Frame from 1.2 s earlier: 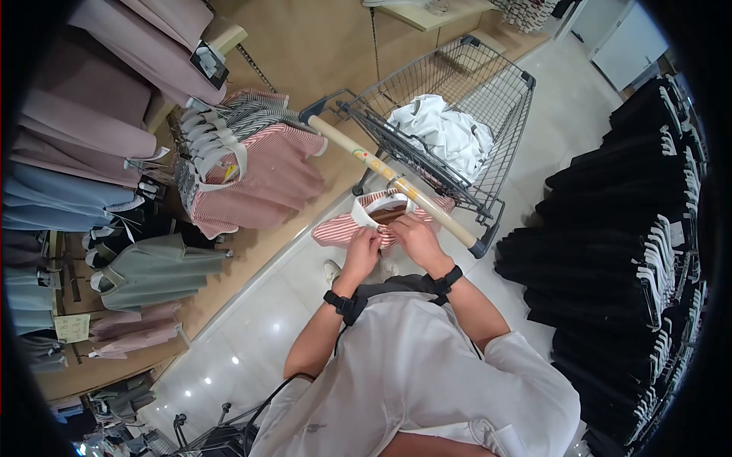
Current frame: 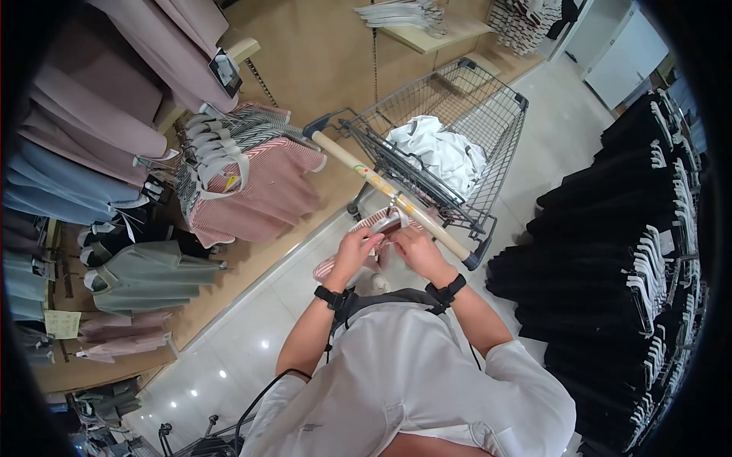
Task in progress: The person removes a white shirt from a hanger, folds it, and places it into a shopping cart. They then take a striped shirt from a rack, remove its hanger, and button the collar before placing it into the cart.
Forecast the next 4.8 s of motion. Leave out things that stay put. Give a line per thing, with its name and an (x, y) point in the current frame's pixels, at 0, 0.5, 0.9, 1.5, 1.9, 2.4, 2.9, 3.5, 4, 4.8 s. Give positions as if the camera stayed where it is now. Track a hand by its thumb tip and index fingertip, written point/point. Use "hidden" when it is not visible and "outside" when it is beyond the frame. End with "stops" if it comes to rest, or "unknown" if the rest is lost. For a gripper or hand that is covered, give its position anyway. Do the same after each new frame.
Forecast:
red and white striped collared shirt: (368, 238) (381, 231) (383, 229) (369, 239) (366, 238) (380, 237) (378, 233) (369, 237) (370, 239) (386, 230)
left hand: (380, 237)/(375, 240) (384, 232)/(383, 235) (387, 252)/(386, 242) (380, 254)/(377, 251) (380, 250)/(379, 243) (375, 242)/(375, 242) stops
right hand: (397, 250)/(395, 242) (390, 250)/(388, 242) (392, 252)/(389, 240) (390, 253)/(385, 247) (389, 247)/(386, 239) (385, 238)/(394, 239) (385, 244)/(385, 243) stops

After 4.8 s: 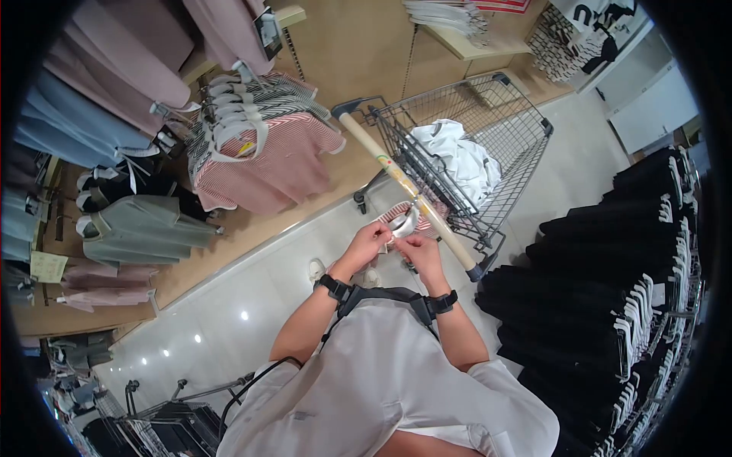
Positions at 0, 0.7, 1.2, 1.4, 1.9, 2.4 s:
red and white striped collared shirt: (398, 226) (394, 227) (386, 231) (388, 229) (373, 226) (371, 219)
left hand: (390, 235)/(391, 236) (390, 241)/(390, 240) (393, 245)/(391, 242) (388, 240)/(386, 236) (386, 244)/(389, 239) (400, 210)/(396, 192)
right hand: (395, 242)/(397, 246) (395, 246)/(394, 246) (398, 243)/(398, 246) (393, 247)/(395, 250) (437, 234)/(449, 229) (437, 232)/(447, 233)

